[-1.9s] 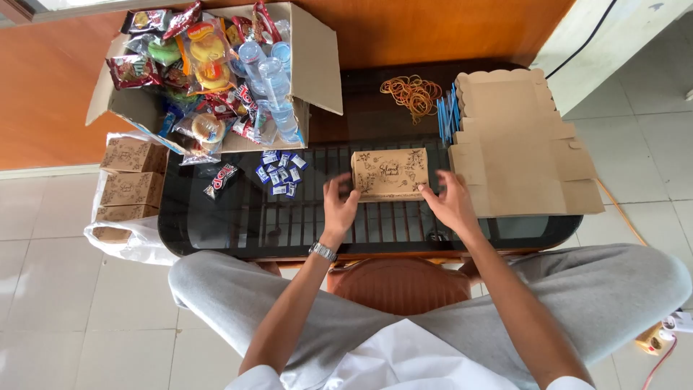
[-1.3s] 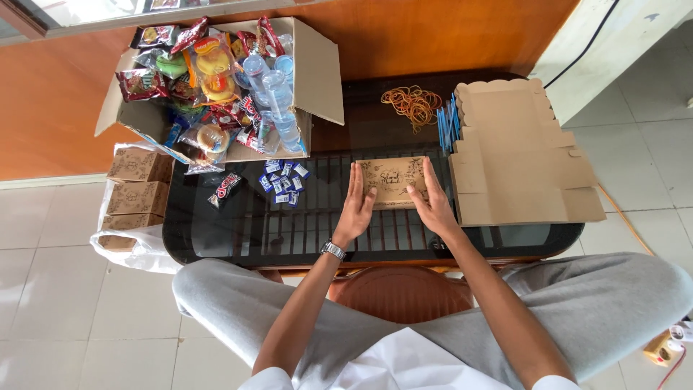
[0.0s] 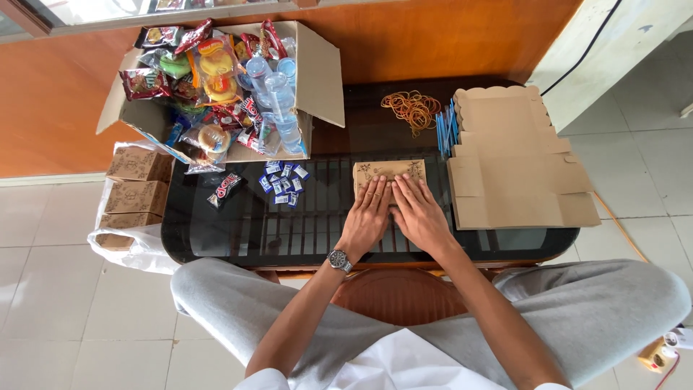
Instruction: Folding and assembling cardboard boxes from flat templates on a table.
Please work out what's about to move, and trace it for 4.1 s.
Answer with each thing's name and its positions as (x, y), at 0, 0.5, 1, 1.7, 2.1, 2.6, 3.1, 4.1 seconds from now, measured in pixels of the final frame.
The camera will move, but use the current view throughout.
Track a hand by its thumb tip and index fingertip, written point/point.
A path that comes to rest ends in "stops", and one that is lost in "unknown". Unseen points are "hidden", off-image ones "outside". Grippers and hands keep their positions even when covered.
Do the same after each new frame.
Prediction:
left hand: (386, 210)/(390, 183) (385, 202)/(375, 178) (394, 183)/(387, 158) (390, 188)/(375, 158) (390, 183)/(376, 158) (395, 191)/(371, 157) (393, 200)/(354, 155) (370, 193)/(353, 167)
right hand: (393, 211)/(392, 185) (400, 206)/(407, 178) (394, 187)/(398, 160) (392, 187)/(404, 159) (398, 185)/(404, 159) (398, 190)/(411, 155) (399, 197)/(427, 160) (419, 118)/(423, 117)

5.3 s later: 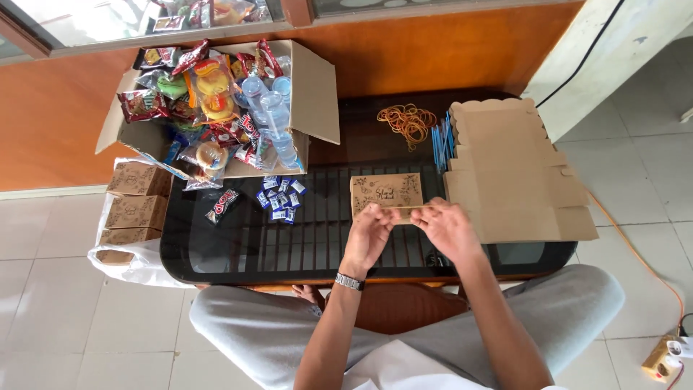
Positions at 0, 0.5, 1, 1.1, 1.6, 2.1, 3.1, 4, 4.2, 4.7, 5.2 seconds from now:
printed brown cardboard box: (387, 195) (387, 195) (387, 195) (387, 195) (387, 195) (386, 199) (378, 214) (398, 204) stops
yellow rubber band: (405, 208) (402, 204) (420, 199) (415, 190) (409, 200) (388, 202) (386, 209) (397, 206) stops
left hand: (377, 205)/(380, 219) (354, 195)/(359, 196) (392, 195)/(401, 191) (400, 184)/(398, 167) (420, 169)/(400, 172) (399, 170)/(391, 174) (395, 176)/(389, 172) (391, 184)/(391, 186) (385, 187)/(388, 186) (389, 174)/(404, 183) (389, 178)/(385, 183)
right hand: (440, 205)/(431, 206) (452, 204)/(456, 198) (434, 205)/(441, 186) (425, 207)/(442, 189) (408, 207)/(415, 221) (404, 202)/(406, 214) (401, 208)/(416, 216) (429, 198)/(440, 210) (432, 197)/(441, 211) (434, 200)/(436, 215) (432, 201)/(431, 217)

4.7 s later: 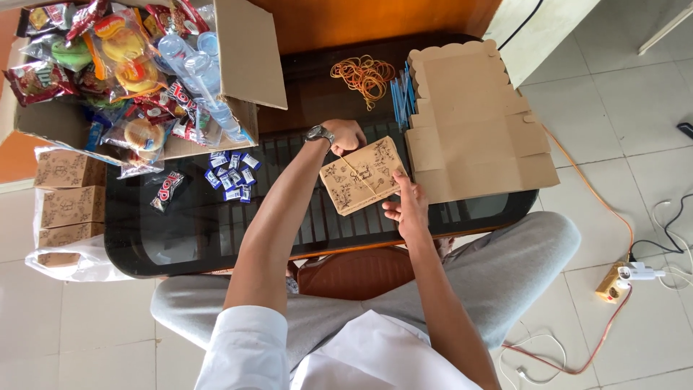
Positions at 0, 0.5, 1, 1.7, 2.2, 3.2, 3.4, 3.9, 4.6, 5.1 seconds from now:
printed brown cardboard box: (363, 175) (362, 179) (360, 176) (360, 177) (358, 183) (353, 178) stops
yellow rubber band: (360, 177) (357, 178) (354, 175) (357, 178) (352, 184) (349, 179) (349, 179) (349, 178) (347, 186) (347, 180)
left hand: (348, 143)/(366, 151) (348, 148)/(346, 153) (350, 146)/(353, 146) (321, 162)/(321, 153) (357, 156)/(357, 154) (357, 209)/(309, 184) (355, 209)/(310, 185) (350, 212)/(308, 185) (308, 158)/(342, 163) (312, 156)/(338, 158)
right hand: (394, 171)/(400, 185) (392, 172)/(394, 187) (389, 174)/(391, 186) (388, 177)/(393, 198) (380, 174)/(394, 163) (386, 171)/(387, 163) (385, 172)/(385, 163) (386, 170)/(386, 163) (383, 174)/(377, 162) (392, 175)/(386, 161)

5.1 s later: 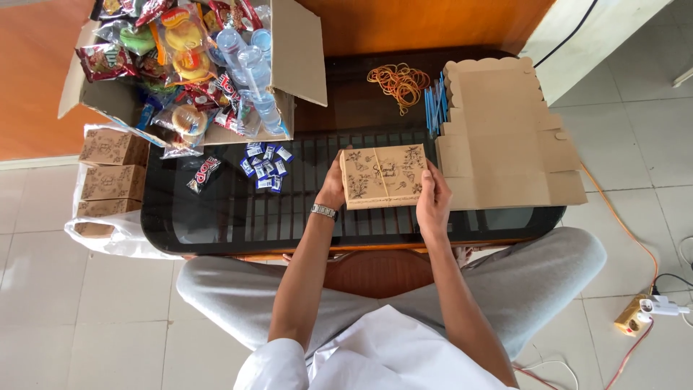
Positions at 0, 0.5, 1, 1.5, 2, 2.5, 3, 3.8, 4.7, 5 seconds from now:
printed brown cardboard box: (383, 175) (392, 172) (391, 173) (383, 181) (376, 182) (374, 187) (372, 186) (374, 183) (378, 178) (378, 178)
yellow rubber band: (381, 175) (389, 171) (387, 170) (379, 182) (375, 183) (374, 188) (374, 187) (373, 182) (376, 177) (376, 177)
left hand: (349, 150)/(373, 154) (346, 158)/(386, 177) (345, 158)/(383, 175) (364, 162)/(370, 159) (372, 149)/(373, 149) (375, 163)/(371, 173) (382, 165)/(375, 169) (367, 205)/(334, 180) (349, 189)/(336, 171) (356, 188)/(339, 170)
right hand: (427, 172)/(422, 160) (436, 169)/(430, 156) (435, 171)/(429, 156) (422, 176)/(415, 160) (419, 176)/(413, 162) (418, 175)/(406, 164) (409, 176)/(405, 167) (390, 197)/(411, 164) (382, 208)/(404, 166) (387, 204)/(411, 163)

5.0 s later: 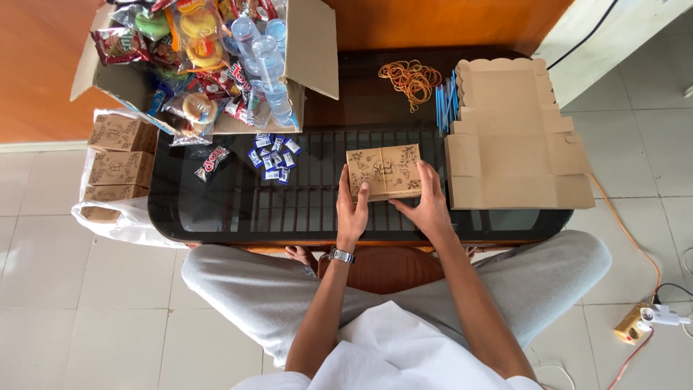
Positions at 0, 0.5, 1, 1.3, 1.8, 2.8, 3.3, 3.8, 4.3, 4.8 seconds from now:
printed brown cardboard box: (384, 172) (385, 170) (394, 172) (400, 173) (402, 166) (391, 183) (382, 193) (385, 192) (383, 191) (387, 182)
yellow rubber band: (383, 171) (384, 168) (391, 171) (397, 172) (397, 165) (389, 182) (378, 193) (383, 193) (382, 192) (383, 182)
left hand: (363, 182)/(346, 163) (362, 174)/(342, 171) (366, 176)/(352, 166) (372, 173)/(357, 165) (373, 167)/(362, 163) (368, 182)/(351, 169) (371, 166)/(369, 173) (387, 167)/(383, 174) (387, 165)/(384, 171) (353, 151)/(354, 142)
right hand: (392, 199)/(419, 159) (401, 185)/(424, 153) (462, 185)/(420, 158) (448, 190)/(411, 161) (434, 189)/(404, 159) (406, 174)/(420, 163) (401, 184)/(409, 166) (407, 183)/(409, 168) (406, 182)/(411, 168) (404, 167)/(418, 156)

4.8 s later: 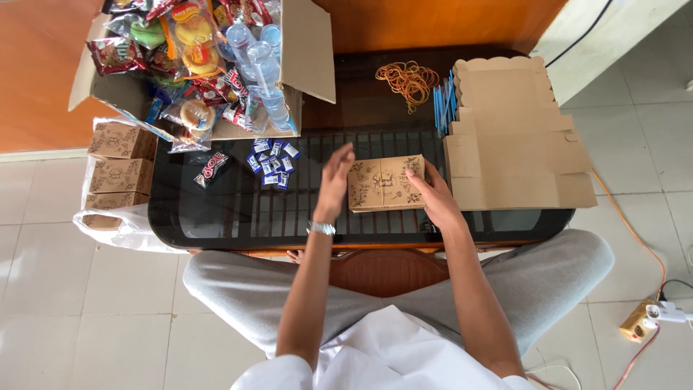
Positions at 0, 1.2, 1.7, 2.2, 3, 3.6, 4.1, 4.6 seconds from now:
printed brown cardboard box: (387, 183) (388, 184) (385, 183) (389, 182) (387, 183) (390, 184) (385, 180) (343, 171)
yellow rubber band: (382, 183) (385, 184) (386, 183) (387, 182) (386, 185) (389, 184) (382, 179) (340, 169)
left hand: (352, 153)/(353, 144) (360, 174)/(350, 151) (413, 180)/(394, 156) (374, 172)/(364, 151) (396, 214)/(385, 155) (387, 183)/(364, 144) (356, 183)/(345, 163) (310, 187)/(310, 182)
right hand: (402, 168)/(417, 157) (428, 167)/(430, 147) (421, 174)/(425, 148) (418, 173)/(423, 148) (419, 170)/(424, 144) (420, 173)/(426, 148) (418, 177)/(422, 153) (374, 175)/(386, 151)

